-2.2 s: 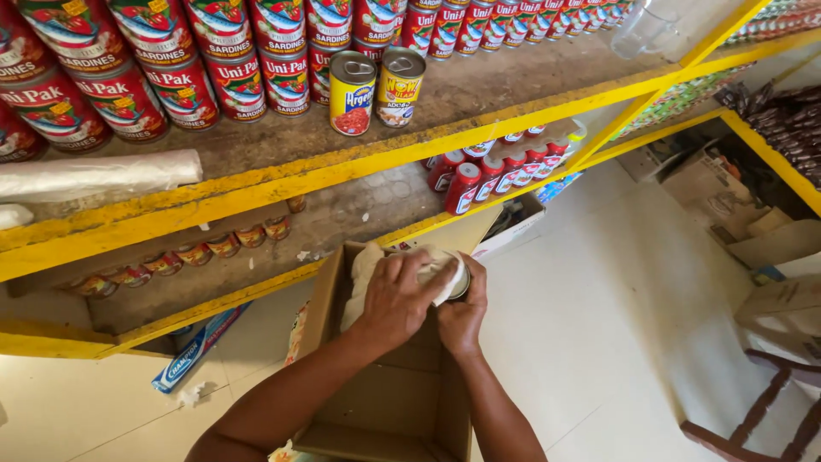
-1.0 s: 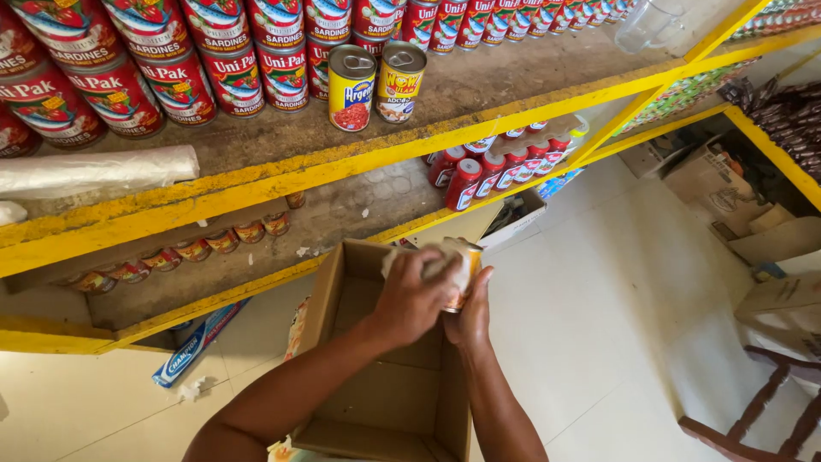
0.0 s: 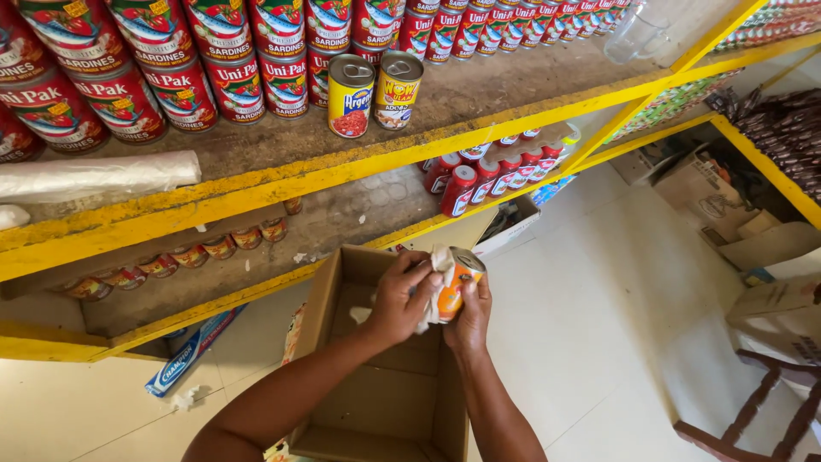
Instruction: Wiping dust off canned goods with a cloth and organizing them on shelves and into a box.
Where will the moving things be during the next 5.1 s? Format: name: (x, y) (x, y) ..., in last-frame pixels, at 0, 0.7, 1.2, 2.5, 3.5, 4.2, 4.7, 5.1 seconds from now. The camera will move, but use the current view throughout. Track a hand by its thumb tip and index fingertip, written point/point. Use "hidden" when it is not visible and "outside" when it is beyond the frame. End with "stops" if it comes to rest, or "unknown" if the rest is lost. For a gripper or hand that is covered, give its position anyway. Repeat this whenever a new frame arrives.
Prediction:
white cloth: (434, 285) (442, 292) (434, 290) (434, 295) (400, 286) (438, 294) (440, 289) (430, 290)
yellow-orange food can: (458, 284) (466, 282) (459, 286) (458, 283) (468, 272) stops
left hand: (438, 278)/(444, 266) (447, 289)/(448, 285) (436, 272)/(439, 274) (438, 269)/(439, 268) (447, 291)/(443, 290) (443, 285)/(439, 282) (448, 289)/(440, 287) (450, 296)/(425, 276)
right hand: (474, 278)/(467, 265) (460, 279)/(466, 268) (473, 280)/(471, 265) (484, 274)/(457, 268) (493, 263)/(468, 259) (478, 268)/(465, 264) (482, 265)/(460, 258) (489, 263)/(467, 258)

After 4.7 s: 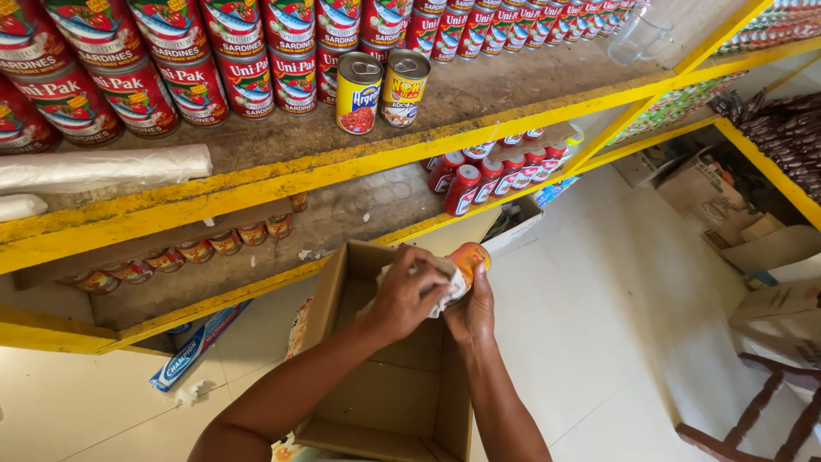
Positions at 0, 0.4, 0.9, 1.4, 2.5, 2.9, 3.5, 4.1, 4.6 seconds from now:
white cloth: (443, 287) (433, 288) (420, 321) (416, 306) (424, 293) (423, 290) (390, 280) (383, 300) (375, 302)
yellow-orange food can: (466, 267) (469, 270) (468, 263) (466, 262) (477, 80) (461, 72) (452, 73) stops
left hand: (450, 287)/(443, 285) (452, 295)/(428, 274) (445, 285)/(431, 272) (436, 268)/(414, 259) (432, 279)/(434, 269) (435, 284)/(438, 277) (399, 247)/(402, 240) (404, 254)/(404, 246) (396, 252)/(400, 244)
right hand: (484, 264)/(462, 258) (491, 263)/(469, 258) (493, 262)/(468, 252) (486, 266)/(463, 256) (456, 85)/(509, 54) (444, 74)/(492, 43) (428, 240)/(435, 220) (429, 268)/(426, 250) (432, 171)/(449, 163)

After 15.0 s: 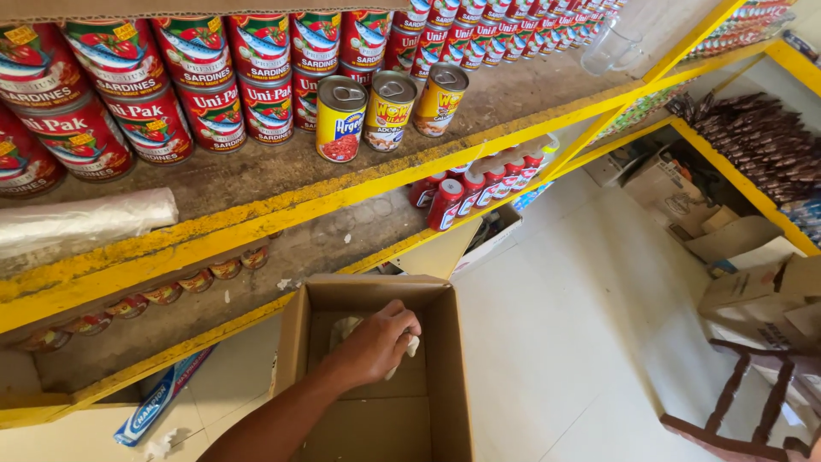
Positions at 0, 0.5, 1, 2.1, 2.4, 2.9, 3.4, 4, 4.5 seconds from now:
white cloth: (366, 336) (343, 373) (343, 373) (343, 373) (343, 373) (345, 379) (392, 378) (439, 345) (396, 340)
left hand: (406, 339)/(412, 337) (396, 402)/(395, 382) (395, 373)/(399, 365) (382, 362)/(387, 350) (371, 364)/(371, 360) (343, 325)/(343, 326) (435, 294)/(446, 283) (423, 273)/(409, 263) (404, 309)/(401, 287)

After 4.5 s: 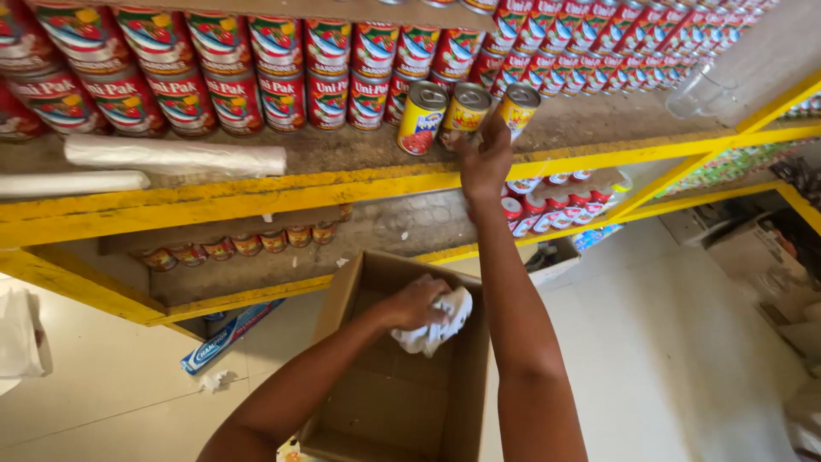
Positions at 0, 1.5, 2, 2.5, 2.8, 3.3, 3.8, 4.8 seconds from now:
white cloth: (436, 322) (488, 234) (482, 230) (490, 241) (481, 240) (471, 241) (463, 238) (481, 236)
yellow-orange adobo can: (463, 117) (480, 244) (482, 247) (479, 261) (477, 270) (480, 256) (482, 254) (495, 255)
left hand: (446, 318)/(447, 296) (469, 245)/(472, 222) (474, 253)/(471, 240) (484, 278)/(492, 247) (475, 267)/(483, 241) (462, 257)/(463, 233) (454, 241)/(447, 229) (466, 253)/(475, 225)
right hand: (451, 136)/(498, 113) (500, 240)/(462, 236) (509, 244)/(471, 246) (511, 254)/(472, 246) (501, 250)/(466, 244) (503, 245)/(463, 242) (491, 248)/(470, 245) (508, 252)/(489, 241)

